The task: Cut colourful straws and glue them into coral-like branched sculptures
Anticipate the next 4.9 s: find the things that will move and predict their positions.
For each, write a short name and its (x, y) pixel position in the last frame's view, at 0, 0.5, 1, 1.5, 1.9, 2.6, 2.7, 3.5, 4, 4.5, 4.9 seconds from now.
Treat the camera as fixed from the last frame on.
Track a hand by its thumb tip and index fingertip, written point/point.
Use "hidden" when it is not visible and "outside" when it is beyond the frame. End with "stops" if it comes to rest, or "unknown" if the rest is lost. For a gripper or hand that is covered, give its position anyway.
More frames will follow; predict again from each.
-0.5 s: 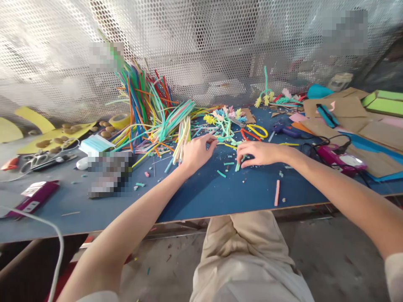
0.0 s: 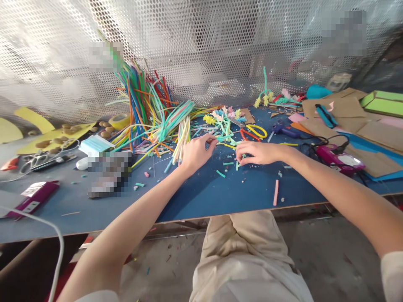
red and yellow scissors: (249, 131) (249, 131) (249, 131) (249, 131) (249, 131) (249, 131) (249, 131) (248, 130) (263, 124) (255, 139) (250, 142)
mint green branched sprig: (220, 140) (225, 143) (229, 145) (229, 145) (229, 144) (229, 144) (229, 144) (229, 144) (223, 138) (226, 143) (228, 145)
short mint green piece: (238, 162) (236, 140) (233, 144) (233, 144) (233, 143) (233, 144) (233, 144) hidden hidden hidden hidden
left hand: (216, 142)/(216, 140) (221, 145)/(220, 143) (224, 147)/(223, 146) (224, 147)/(224, 146) (225, 148)/(224, 142) (223, 148)/(224, 144) (223, 147)/(224, 144) (222, 146)/(222, 142) (218, 141)/(217, 137) (222, 144)/(221, 142) (225, 146)/(223, 144)
right hand: (239, 164)/(242, 164) (241, 140)/(240, 142) (236, 145)/(237, 142) (236, 146)/(237, 144) (237, 143)/(237, 137) (236, 146)/(237, 139) (237, 145)/(237, 138) (252, 132)/(251, 123) (255, 131)/(266, 128) (249, 148)/(258, 137) (246, 151)/(259, 141)

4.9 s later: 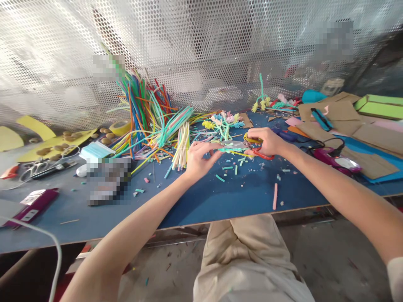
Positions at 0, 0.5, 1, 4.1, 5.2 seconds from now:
red and yellow scissors: (248, 146) (249, 147) (248, 135) stops
mint green branched sprig: (227, 150) (228, 150) (225, 148) (226, 149) (235, 142)
left hand: (223, 151)/(221, 149) (224, 152)/(221, 150) (224, 152)/(221, 147) (217, 153)/(218, 152) (214, 146)/(216, 145)
right hand: (244, 155)/(257, 145) (248, 150)/(259, 146) (249, 135)/(251, 129) (241, 163)/(243, 176) (246, 142)/(248, 148)

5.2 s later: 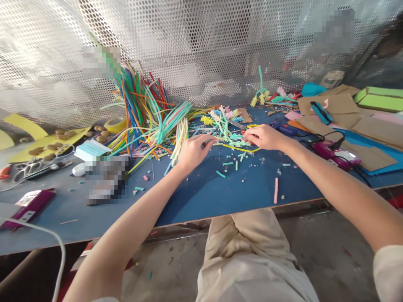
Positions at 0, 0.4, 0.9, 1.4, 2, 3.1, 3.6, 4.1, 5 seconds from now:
mint green branched sprig: (235, 137) (252, 111) (239, 123) (231, 138) (224, 152) (225, 152) (226, 154) (226, 154) (229, 152)
left hand: (214, 142)/(216, 141) (205, 133)/(204, 133) (211, 140)/(211, 139) (215, 142)/(215, 141) (219, 147)/(218, 147) (218, 148)/(218, 148) (217, 146)/(217, 148) (218, 147)/(218, 147) (228, 154)/(225, 152)
right hand: (246, 137)/(248, 143) (260, 115)/(259, 124) (248, 123)/(248, 134) (238, 137)/(240, 145) (232, 155)/(232, 155) (233, 153)/(232, 153) (234, 155)/(233, 153) (234, 154)/(236, 155) (228, 151)/(239, 153)

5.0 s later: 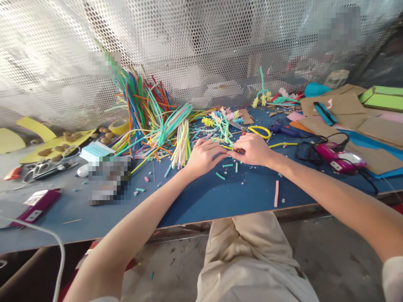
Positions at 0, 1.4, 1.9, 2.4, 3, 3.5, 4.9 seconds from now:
mint green branched sprig: (229, 154) (227, 155) (227, 155) (227, 155) (227, 154) (227, 154) (225, 146)
left hand: (228, 156)/(225, 154) (223, 158)/(219, 157) (221, 155)/(222, 155) (222, 157)/(219, 157) (220, 151)/(219, 151) (223, 156)/(220, 156) (218, 148)/(219, 146)

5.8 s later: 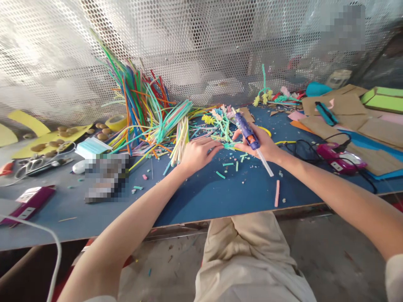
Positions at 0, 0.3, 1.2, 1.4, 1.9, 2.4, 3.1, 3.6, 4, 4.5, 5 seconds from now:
blue hot glue gun: (247, 132) (241, 136) (256, 137) (258, 137) (257, 140) (256, 139) (256, 140) (271, 130) (279, 126) (283, 131) (283, 131)
mint green branched sprig: (228, 146) (228, 146) (225, 145) (226, 145) (226, 145) (226, 145) (226, 145) (221, 141) (222, 141) stops
short mint green piece: hidden hidden hidden hidden hidden hidden hidden (243, 158) (243, 158) (241, 158) (241, 142)
left hand: (222, 149)/(221, 148) (222, 149)/(222, 147) (218, 146)/(219, 146) (219, 147)/(219, 146) (219, 147)/(218, 146) (218, 147)/(218, 146) (219, 146)/(218, 146) (215, 142)/(214, 141) (215, 142)/(214, 142) stops

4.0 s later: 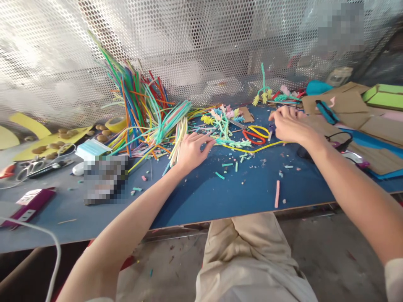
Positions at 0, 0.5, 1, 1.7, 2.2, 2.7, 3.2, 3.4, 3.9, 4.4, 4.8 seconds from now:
mint green branched sprig: (220, 142) (221, 142) (222, 144) (227, 147) stops
short mint green piece: (242, 159) (240, 158) (240, 142) (232, 146) (231, 145) (230, 146) (232, 145) (232, 145) (233, 145) (233, 143) (233, 141)
left hand: (214, 142)/(213, 143) (215, 142)/(213, 143) (216, 144)/(215, 145) (219, 147)/(218, 146) (219, 147)/(218, 146) (219, 147)/(217, 147) (219, 146)/(218, 146) (220, 147)/(219, 146) stops
right hand: (277, 128)/(271, 121) (241, 162)/(240, 163) (242, 143)/(243, 144) (233, 147)/(238, 140) (233, 147)/(237, 140) (234, 147)/(238, 142) (236, 144)/(240, 140) (235, 145)/(240, 141) (237, 147)/(237, 139) (238, 144)/(239, 141) (240, 142)/(239, 142)

